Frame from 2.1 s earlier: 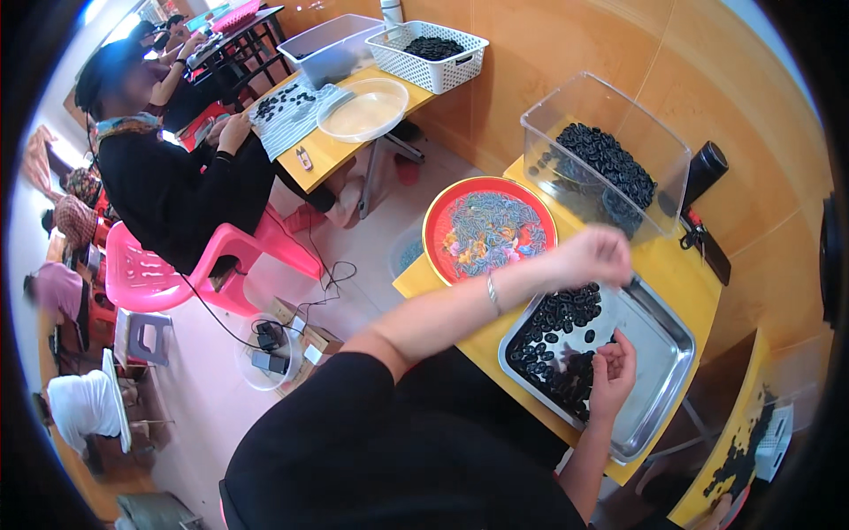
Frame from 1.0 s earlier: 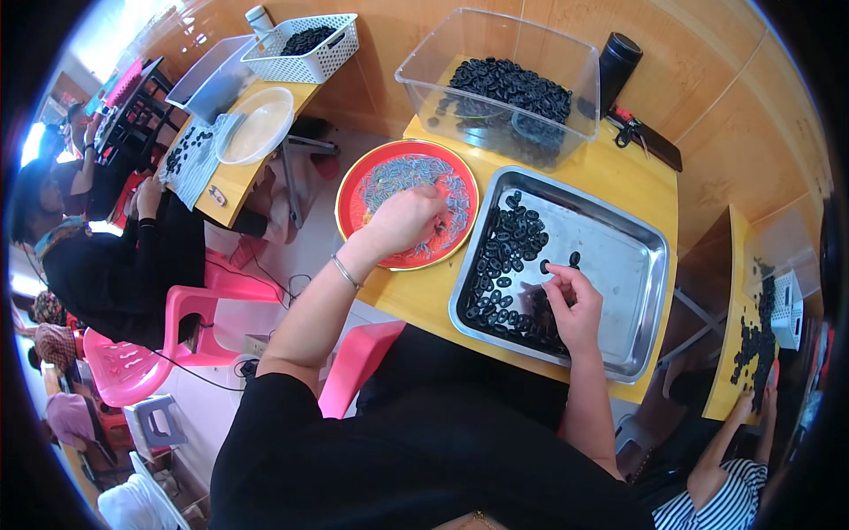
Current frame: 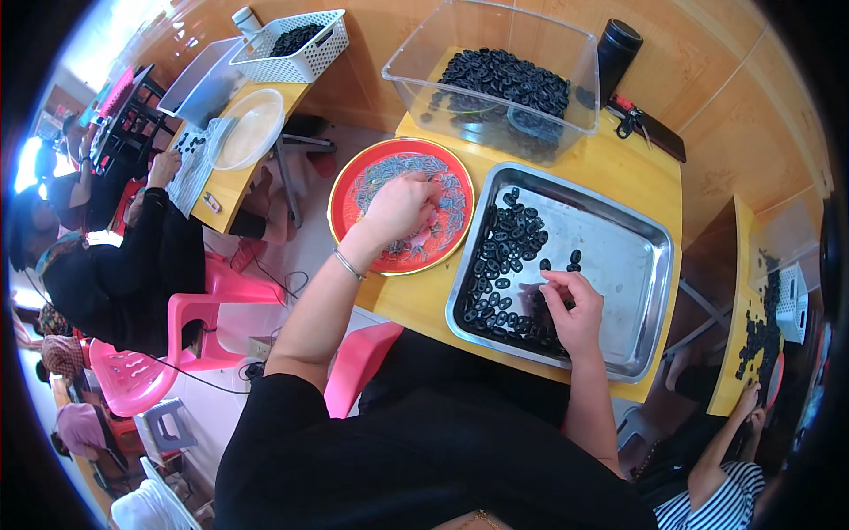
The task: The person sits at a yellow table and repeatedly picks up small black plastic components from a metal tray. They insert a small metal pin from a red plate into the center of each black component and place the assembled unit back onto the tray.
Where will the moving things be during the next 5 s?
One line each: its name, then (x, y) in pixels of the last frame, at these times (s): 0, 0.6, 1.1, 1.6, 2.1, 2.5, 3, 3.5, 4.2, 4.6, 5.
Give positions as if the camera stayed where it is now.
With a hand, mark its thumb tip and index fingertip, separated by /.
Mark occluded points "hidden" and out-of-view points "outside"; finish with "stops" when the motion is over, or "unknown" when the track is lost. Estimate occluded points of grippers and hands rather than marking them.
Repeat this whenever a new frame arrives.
small metal pin: hidden hidden hidden hidden (443, 187) (443, 195) (427, 194) (502, 254) hidden hidden hidden
left hand: (428, 207)/(434, 199) (439, 211)/(444, 203) (416, 206)/(421, 201) (425, 202)/(430, 195) (439, 187)/(442, 187) (435, 196)/(432, 194) (424, 196)/(427, 193) (496, 261)/(499, 249) (488, 228)/(494, 248) (487, 232)/(490, 239) (491, 234)/(492, 236)
right hand: (547, 288)/(548, 276) (544, 288)/(546, 277) (548, 288)/(547, 277) (547, 279)/(545, 272) (449, 195)/(447, 187) (449, 193)/(447, 198) (442, 201)/(444, 194) (507, 254)/(503, 259) (598, 272)/(598, 262) (599, 305)/(601, 290) (543, 250)/(541, 238)

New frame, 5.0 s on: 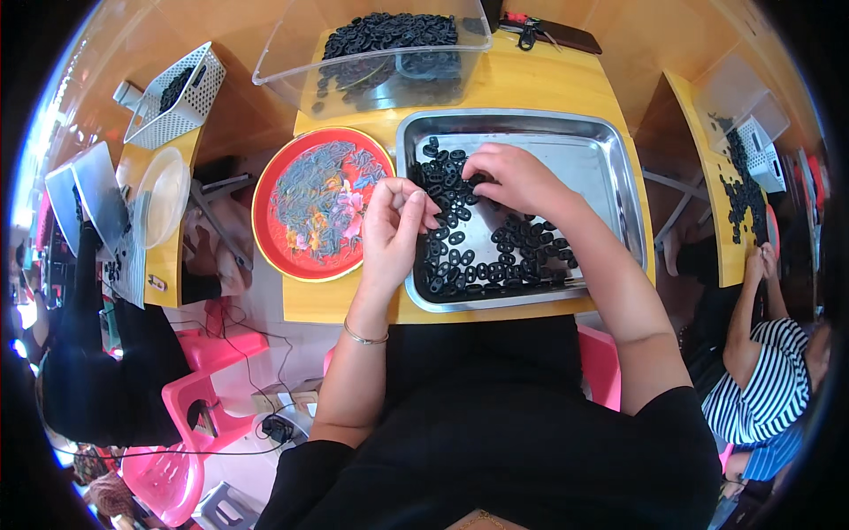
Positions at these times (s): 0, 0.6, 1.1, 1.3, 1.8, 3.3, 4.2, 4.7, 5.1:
small metal pin: hidden hidden (470, 217) (482, 217) (488, 216) (491, 221) (492, 222) hidden hidden
left hand: (417, 193)/(420, 194) (427, 195)/(427, 196) (463, 216)/(463, 211) (476, 216)/(480, 214) (480, 212)/(483, 212) (485, 222)/(485, 216) (484, 224)/(487, 218) (470, 236)/(479, 226) (473, 214)/(474, 201)
right hand: (484, 188)/(478, 177) (504, 217)/(500, 211) (515, 207)/(505, 202) (501, 217)/(497, 207) (504, 219)/(501, 205) (499, 227)/(500, 216) (498, 227)/(499, 217) (511, 212)/(514, 202) (509, 220)/(505, 202)

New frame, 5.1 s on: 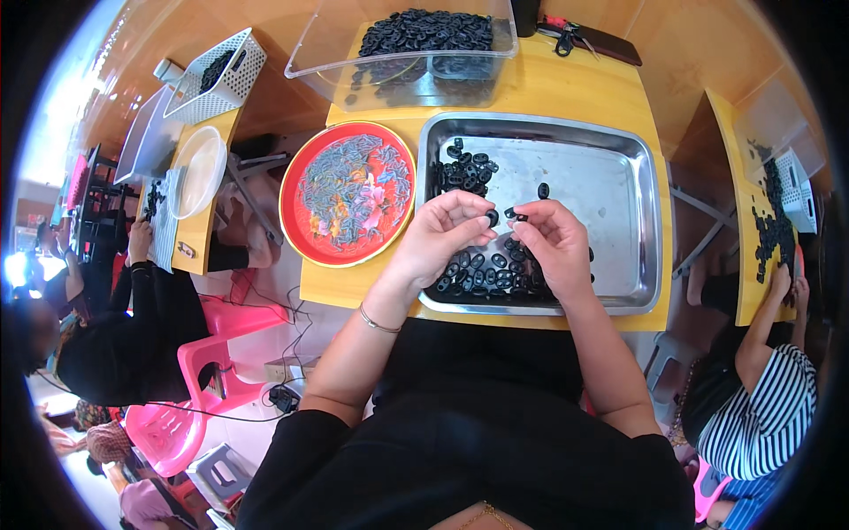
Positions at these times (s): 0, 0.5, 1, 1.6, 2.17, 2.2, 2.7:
black oval plastic component: (520, 217) (513, 221) (510, 224) (506, 229) (506, 231) (506, 229) (502, 243)
black oval plastic component: (492, 217) (498, 219) (500, 223) (502, 226) (502, 230) (502, 228) (499, 242)
left hand: (484, 220)/(487, 208) (486, 223)/(488, 208) (492, 232)/(492, 216) (495, 236)/(496, 224) (494, 237)/(496, 225) (494, 236)/(497, 225) (490, 240)/(478, 223)
right hand: (520, 230)/(518, 211) (515, 231)/(513, 216) (512, 234)/(515, 222) (510, 238)/(514, 229) (507, 240)/(513, 228) (507, 240)/(512, 226) (496, 258)/(494, 232)

